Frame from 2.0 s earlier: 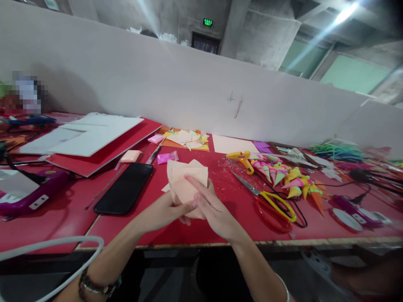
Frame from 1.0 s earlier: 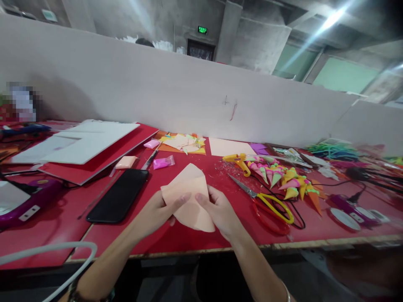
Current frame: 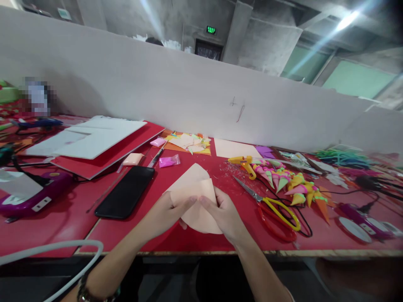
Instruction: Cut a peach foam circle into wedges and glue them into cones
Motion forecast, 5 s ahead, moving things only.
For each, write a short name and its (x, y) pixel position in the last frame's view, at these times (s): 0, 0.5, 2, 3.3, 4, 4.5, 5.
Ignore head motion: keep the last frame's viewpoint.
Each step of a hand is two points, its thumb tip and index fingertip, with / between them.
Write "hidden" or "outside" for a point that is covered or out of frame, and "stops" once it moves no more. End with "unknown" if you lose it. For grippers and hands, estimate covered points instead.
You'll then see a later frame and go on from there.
peach foam wedge: (196, 206) (201, 212) (187, 227) (190, 212) (193, 222) (203, 191) (192, 208)
left hand: (197, 199)/(195, 213) (196, 202)/(197, 214) (185, 198)/(173, 210) (183, 192)/(178, 202) (187, 199)/(187, 202) (186, 193)/(186, 198) (194, 205)/(172, 213)
right hand: (202, 197)/(197, 190) (213, 191)/(211, 203) (215, 208)/(217, 215) (229, 191)/(226, 196) (204, 204)/(205, 216) (224, 186)/(219, 194) (199, 209)/(203, 189)

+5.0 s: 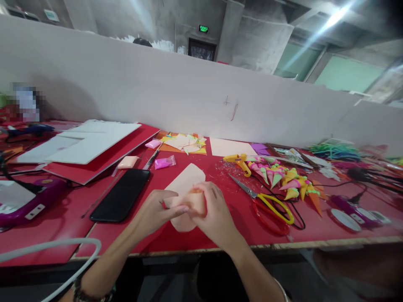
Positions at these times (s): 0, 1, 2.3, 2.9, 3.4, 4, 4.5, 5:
peach foam wedge: (186, 208) (181, 221) (168, 226) (167, 198) (165, 197) (176, 201) (164, 182) (168, 180)
peach foam wedge: hidden (199, 217) (201, 217) (221, 186) (211, 196) hidden hidden hidden
peach foam wedge: (188, 177) (188, 177) (188, 177) (188, 177) (188, 177) (188, 177) (191, 176) (191, 202)
left hand: (188, 205)/(167, 214) (180, 190)/(184, 189) (179, 188)/(174, 201) (156, 176)/(153, 187) (165, 180)/(164, 174) (177, 186)/(181, 178) (157, 178)/(154, 164) (163, 175)/(151, 156)
right hand: (193, 208)/(196, 189) (206, 195)/(204, 191) (217, 190)/(215, 187) (244, 182)/(242, 180) (222, 186)/(220, 181) (194, 194)/(193, 188) (188, 199)/(188, 179) (184, 252)/(186, 211)

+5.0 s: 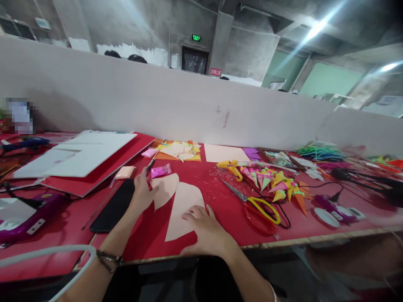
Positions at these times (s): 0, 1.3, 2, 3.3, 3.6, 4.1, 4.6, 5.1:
peach foam wedge: (184, 210) (187, 192) (177, 199) (176, 210) (179, 201) (180, 198) (180, 201) (178, 192)
left hand: (159, 184)/(147, 166) (180, 192)/(168, 169) (175, 190)/(177, 198) unknown
right hand: (180, 256)/(182, 217) (197, 205)/(194, 203) (194, 202)/(195, 191) (194, 203)/(199, 213) (198, 198)/(204, 209) (199, 196)/(205, 207) (198, 197)/(205, 208) (197, 197)/(198, 201)

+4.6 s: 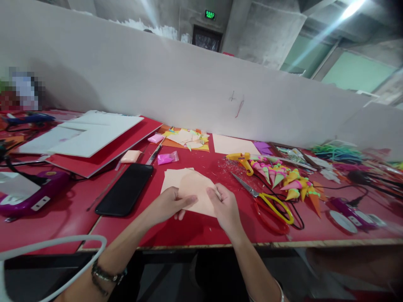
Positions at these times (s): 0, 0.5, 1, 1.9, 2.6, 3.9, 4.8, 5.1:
peach foam wedge: (198, 193) (195, 182) (199, 183) (192, 178) (195, 184) (196, 211) (188, 221) (198, 210)
left hand: (197, 200)/(183, 220) (194, 191)/(183, 213) (196, 189)/(188, 208) (193, 186)/(183, 210) (194, 193)/(192, 171) (174, 187)/(172, 192) (192, 202)/(189, 207) (172, 184)/(173, 187)
right hand: (210, 189)/(217, 201) (209, 189)/(209, 193) (194, 195)/(191, 202) (216, 184)/(212, 198) (210, 187)/(206, 201) (216, 192)/(215, 201) (199, 206)/(204, 217) (212, 197)/(209, 205)

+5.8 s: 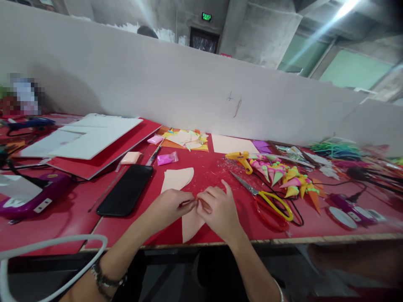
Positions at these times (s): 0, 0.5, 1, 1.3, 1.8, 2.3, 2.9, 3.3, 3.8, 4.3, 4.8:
peach foam wedge: (191, 223) (189, 225) (190, 214) (201, 198) (190, 207) (200, 208) (199, 212) (198, 211) (208, 196) (212, 195) (217, 187)
peach foam wedge: hidden hidden hidden hidden hidden (174, 214) (170, 220) (171, 218) (179, 201) (175, 202) (181, 184)
left hand: (194, 201)/(188, 210) (194, 202)/(191, 208) (189, 194)/(186, 201) (188, 195)/(187, 199) (190, 191)/(173, 199) (182, 185)/(186, 179) (183, 181)/(172, 193) (182, 178)/(172, 192) (181, 182)/(171, 193) (177, 180)/(170, 190) (175, 173)/(180, 169)
right hand: (202, 201)/(199, 201) (206, 205)/(205, 210) (211, 194)/(207, 196) (221, 185)/(217, 189) (192, 213)/(195, 186) (214, 192)/(207, 193) (215, 191)/(214, 205) (212, 191)/(209, 205) (222, 187)/(218, 198) (228, 185)/(224, 196) (224, 185)/(218, 182)

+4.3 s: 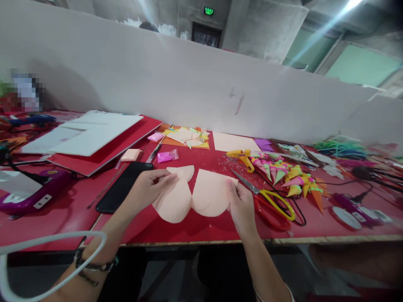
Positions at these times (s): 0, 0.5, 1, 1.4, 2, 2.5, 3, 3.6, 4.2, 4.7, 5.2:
peach foam wedge: (212, 193) (217, 185) (214, 183) (213, 180) (217, 176) (228, 178) (203, 184) (197, 179) (200, 176) (218, 180) (211, 183)
peach foam wedge: (174, 200) (181, 181) (176, 174) (176, 177) (168, 164) (184, 171) (190, 179) (185, 181) hidden hidden hidden
left hand: (176, 177)/(170, 188) (174, 171)/(180, 166) (179, 173)/(181, 181) (175, 172)/(172, 185) (169, 167)/(168, 184) (183, 176)/(182, 190) (194, 192)/(197, 201) (194, 190)/(199, 192) (196, 198)/(203, 184) (182, 197)/(182, 179) (176, 191)/(176, 180)
right hand: (229, 183)/(225, 194) (224, 183)/(218, 180) (214, 187)/(211, 187) (219, 184)/(217, 203) (221, 184)/(220, 199) (222, 189)/(219, 190) (203, 198)/(199, 196) (200, 202)/(199, 193) (210, 192)/(204, 189) (229, 182)/(230, 175) (223, 183)/(226, 172)

